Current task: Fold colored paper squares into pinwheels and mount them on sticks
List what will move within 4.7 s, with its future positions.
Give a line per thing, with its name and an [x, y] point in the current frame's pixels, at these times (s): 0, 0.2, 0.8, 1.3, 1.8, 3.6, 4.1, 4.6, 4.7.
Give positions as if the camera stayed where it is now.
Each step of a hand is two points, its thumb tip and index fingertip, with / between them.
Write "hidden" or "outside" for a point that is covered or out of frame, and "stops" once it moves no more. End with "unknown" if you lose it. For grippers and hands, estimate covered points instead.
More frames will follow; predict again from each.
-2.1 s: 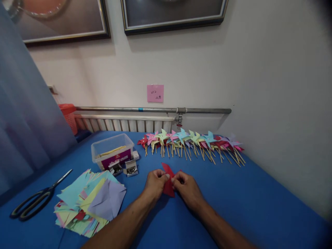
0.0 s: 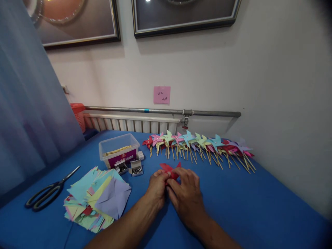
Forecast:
red paper pinwheel: [171, 172] [171, 172] [174, 174] [173, 174] [174, 175] [177, 179] stops
left hand: [172, 173]/[167, 175] [172, 172]/[166, 175] [175, 174]/[170, 177] [174, 173]/[170, 177] [178, 176]/[174, 178] [176, 178]/[173, 179] stops
right hand: [170, 183]/[167, 181] [172, 180]/[169, 181] [177, 175]/[176, 183] [176, 176]/[175, 182] [176, 180]/[178, 186] [174, 179]/[174, 180] unknown

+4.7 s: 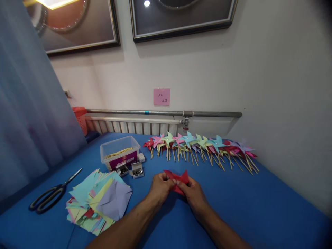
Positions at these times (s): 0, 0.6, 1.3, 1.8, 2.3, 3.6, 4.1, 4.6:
left hand: [177, 181]/[174, 181] [165, 168]/[163, 172] [138, 170]/[140, 171] [139, 170]/[140, 172] [138, 170]/[139, 171] [138, 171]/[140, 172] [138, 169]/[138, 169] [137, 170]/[136, 171]

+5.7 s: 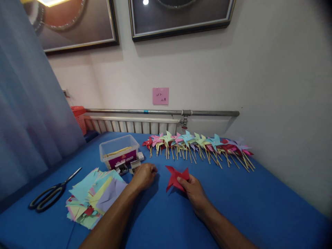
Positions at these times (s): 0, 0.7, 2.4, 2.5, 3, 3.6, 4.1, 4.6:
left hand: [154, 173]/[157, 175] [159, 180]/[161, 183] [172, 178]/[174, 179] [172, 178]/[175, 180] [176, 179]/[175, 181] [174, 179]/[175, 182] stops

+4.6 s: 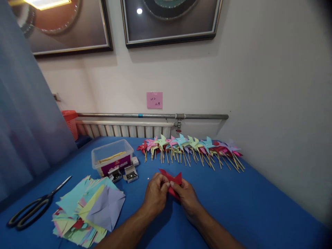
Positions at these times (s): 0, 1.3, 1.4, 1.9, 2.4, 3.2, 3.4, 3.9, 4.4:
red paper pinwheel: [172, 183] [171, 182] [171, 183] [171, 183] [170, 183] [169, 183] [169, 183] [171, 184] [177, 178]
left hand: [166, 183]/[167, 187] [165, 182]/[167, 186] [165, 182]/[167, 186] [165, 183]/[167, 186] [170, 181]/[166, 182] [171, 183]/[166, 185] [171, 183]/[167, 185] [171, 182]/[167, 185] [153, 168]/[152, 172]
right hand: [169, 181]/[168, 179] [168, 181]/[169, 182] [168, 181]/[169, 182] [168, 182]/[171, 185] [169, 181]/[169, 179] [169, 182]/[169, 179] [170, 181]/[168, 177] [169, 182]/[168, 179] [175, 176]/[177, 176]

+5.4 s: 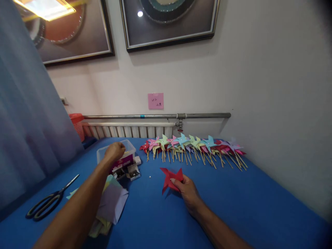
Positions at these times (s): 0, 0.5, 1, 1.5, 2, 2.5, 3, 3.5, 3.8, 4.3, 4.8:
wooden stick: hidden hidden hidden [153, 169] [159, 173] [165, 180] stops
left hand: [125, 151]/[125, 152] [122, 159]/[121, 158] [120, 147]/[120, 149] [153, 171]/[156, 171] [158, 175]/[161, 177] [165, 181]/[165, 184] [166, 182]/[166, 185] stops

